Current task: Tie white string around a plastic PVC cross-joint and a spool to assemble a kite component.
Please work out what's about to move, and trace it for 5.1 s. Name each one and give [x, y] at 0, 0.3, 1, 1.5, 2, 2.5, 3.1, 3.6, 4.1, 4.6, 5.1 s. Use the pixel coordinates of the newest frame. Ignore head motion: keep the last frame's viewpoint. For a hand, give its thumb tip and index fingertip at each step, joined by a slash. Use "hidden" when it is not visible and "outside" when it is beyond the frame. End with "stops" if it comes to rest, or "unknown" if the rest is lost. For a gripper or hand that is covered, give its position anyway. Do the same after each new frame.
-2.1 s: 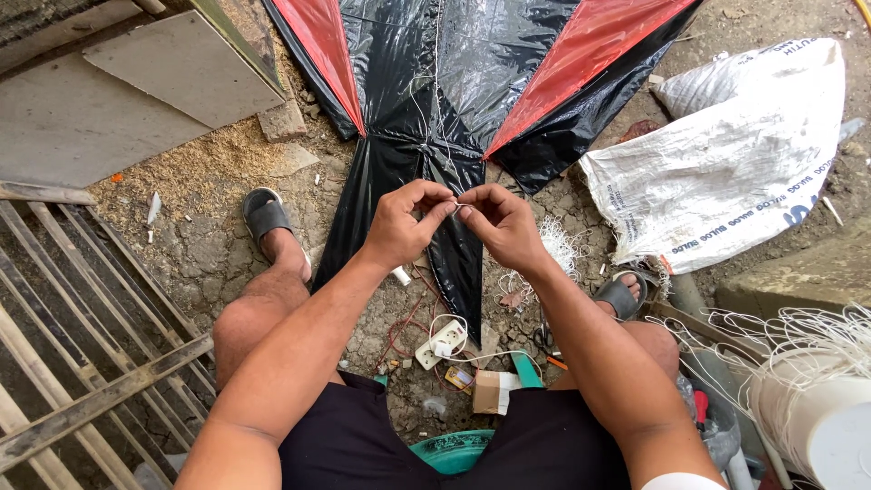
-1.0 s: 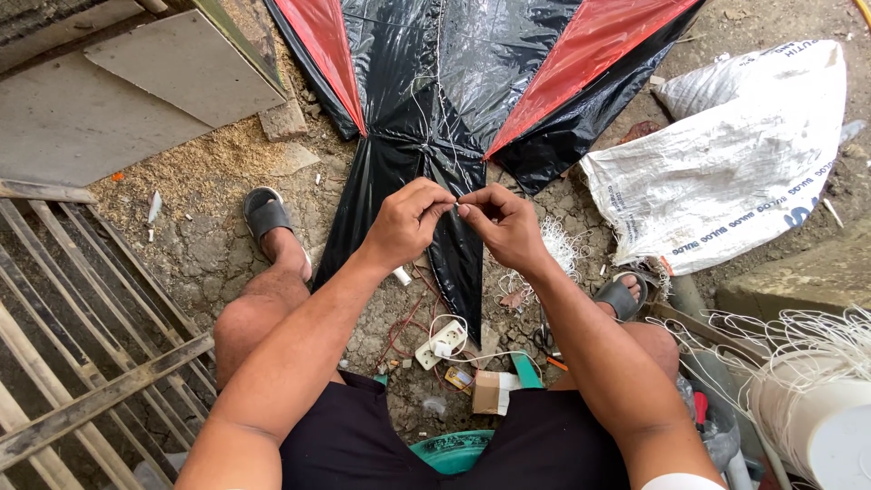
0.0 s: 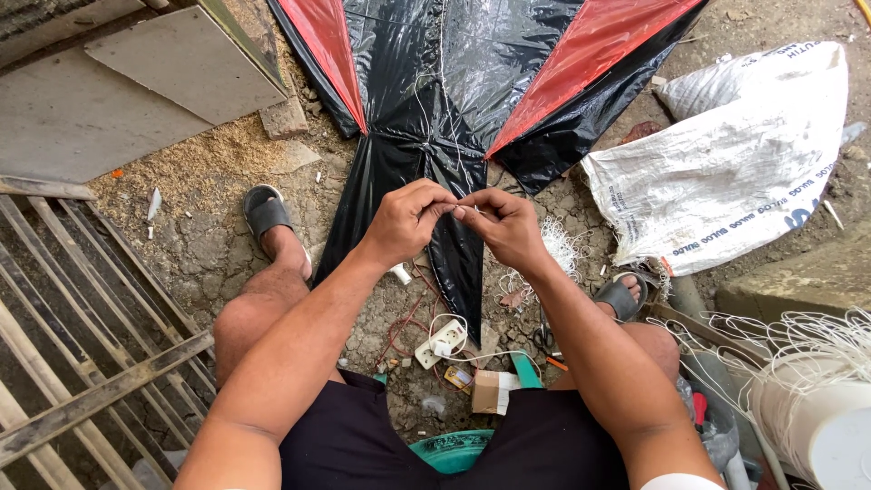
white PVC cross-joint spool: [400, 272] [400, 272] [400, 272] [400, 272] [400, 272] [389, 223] [398, 215] [395, 367] [359, 418] [338, 347] [373, 358]
white kite string: [457, 204] [456, 202] [456, 207] [429, 175] [345, 147] [297, 154] [327, 147] [429, 222] [419, 246] [443, 291] [450, 296]
left hand: [449, 204]/[452, 199] [448, 201]/[450, 195] [448, 211]/[445, 209] [419, 188]/[420, 188] [355, 176]/[356, 179] [304, 187]/[303, 182] [343, 162]/[342, 183] [435, 269]/[438, 260] [373, 295]/[407, 284] [361, 274]/[354, 274] [395, 298]/[391, 274]
right hand: [460, 212]/[462, 206] [463, 210]/[465, 206] [467, 210]/[469, 208] [475, 200]/[484, 181] [422, 263]/[437, 247] [407, 250]/[422, 239] [441, 237]/[446, 244] [452, 299]/[458, 272] [462, 304]/[441, 305] [659, 309]/[642, 303] [516, 305]/[508, 292]

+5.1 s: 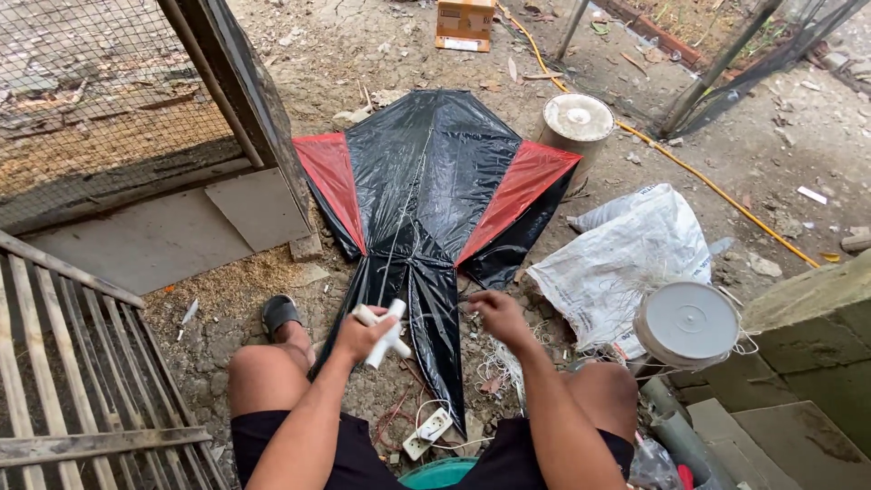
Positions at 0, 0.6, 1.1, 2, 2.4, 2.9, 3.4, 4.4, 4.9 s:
white PVC cross-joint spool: [385, 332] [413, 373] [374, 338] [418, 292] [434, 334] [413, 365] [406, 386] stops
white kite string: [433, 313] [421, 341] [424, 331] [406, 256] [384, 251] [380, 249] [379, 253] [444, 270] [444, 258]
left hand: [393, 318]/[387, 314] [420, 356]/[417, 364] [376, 321]/[367, 332] [404, 276]/[395, 287] [380, 255]/[379, 253] [370, 246]/[372, 234] [365, 242]/[369, 235] [436, 278]/[442, 275] [430, 258]/[432, 248]
right hand: [478, 305]/[471, 299] [432, 343]/[426, 329] [471, 340]/[473, 342] [437, 287]/[434, 294] [447, 316]/[455, 319] [424, 345]/[433, 348] [414, 337]/[418, 340] [447, 271]/[452, 276] [453, 262]/[449, 268]

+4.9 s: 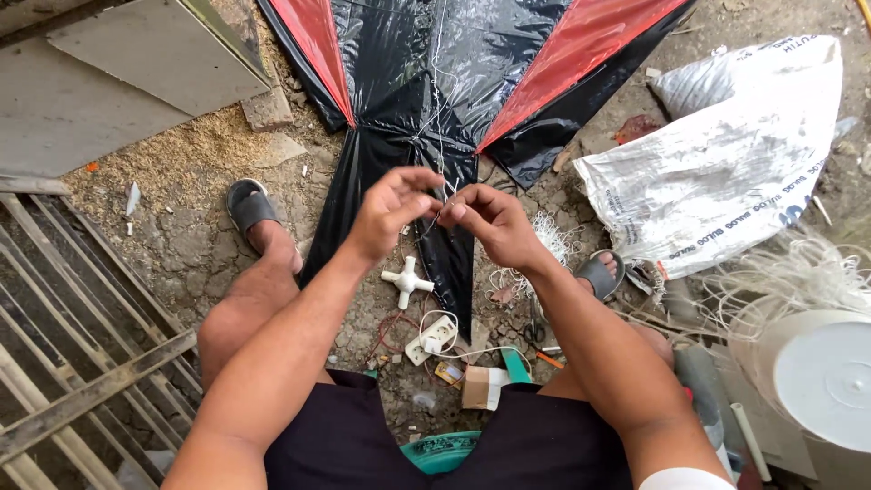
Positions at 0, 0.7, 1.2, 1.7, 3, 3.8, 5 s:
left hand: [421, 197]/[428, 177] [439, 201]/[445, 203] [437, 203]/[438, 205] [440, 203]/[441, 205] [438, 209]/[440, 216] [434, 205]/[437, 206] [437, 209]/[437, 208]

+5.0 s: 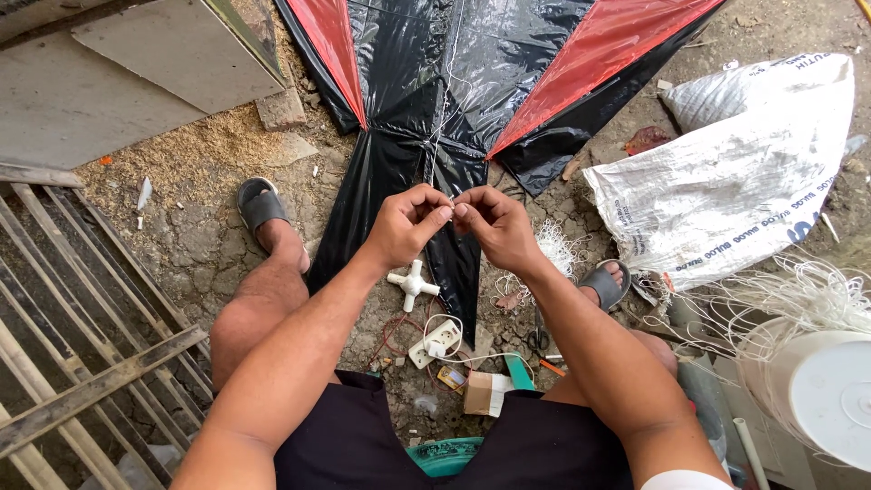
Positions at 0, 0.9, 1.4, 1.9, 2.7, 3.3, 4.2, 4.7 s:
right hand: [459, 209]/[458, 205] [460, 208]/[456, 211] [458, 210]/[456, 212] [456, 210]/[455, 217] [456, 210]/[457, 211] [463, 205]/[461, 206] [476, 196]/[475, 198] [458, 213]/[458, 191]

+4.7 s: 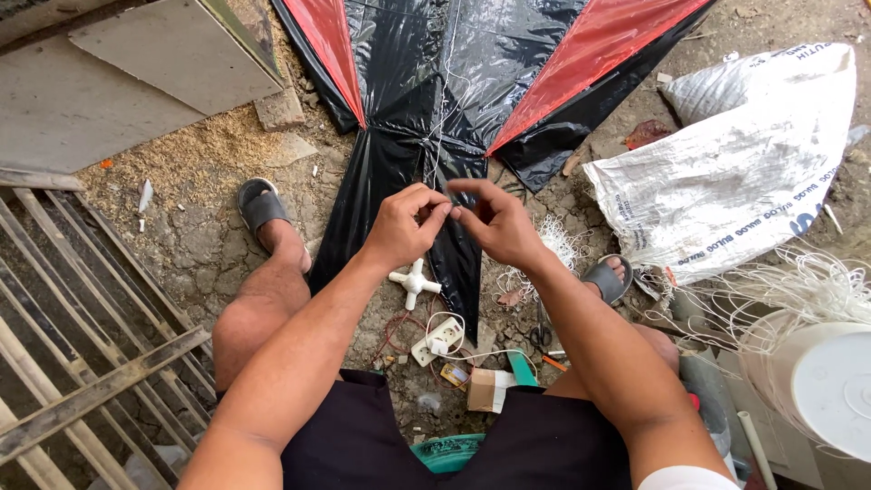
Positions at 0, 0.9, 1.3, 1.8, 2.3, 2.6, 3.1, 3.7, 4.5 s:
left hand: [445, 205]/[445, 204] [421, 186]/[433, 168] [444, 206]/[446, 189] [442, 192]/[451, 188] [448, 199]/[453, 202] [449, 205]/[453, 209] [451, 203]/[452, 210] [447, 206]/[456, 209] [448, 211]/[449, 221]
right hand: [457, 209]/[457, 187] [439, 222]/[443, 210] [458, 203]/[457, 208] [464, 198]/[468, 167] [453, 209]/[453, 182] [458, 205]/[459, 200] [467, 199]/[466, 196] [462, 203]/[462, 198] [453, 216]/[449, 204]

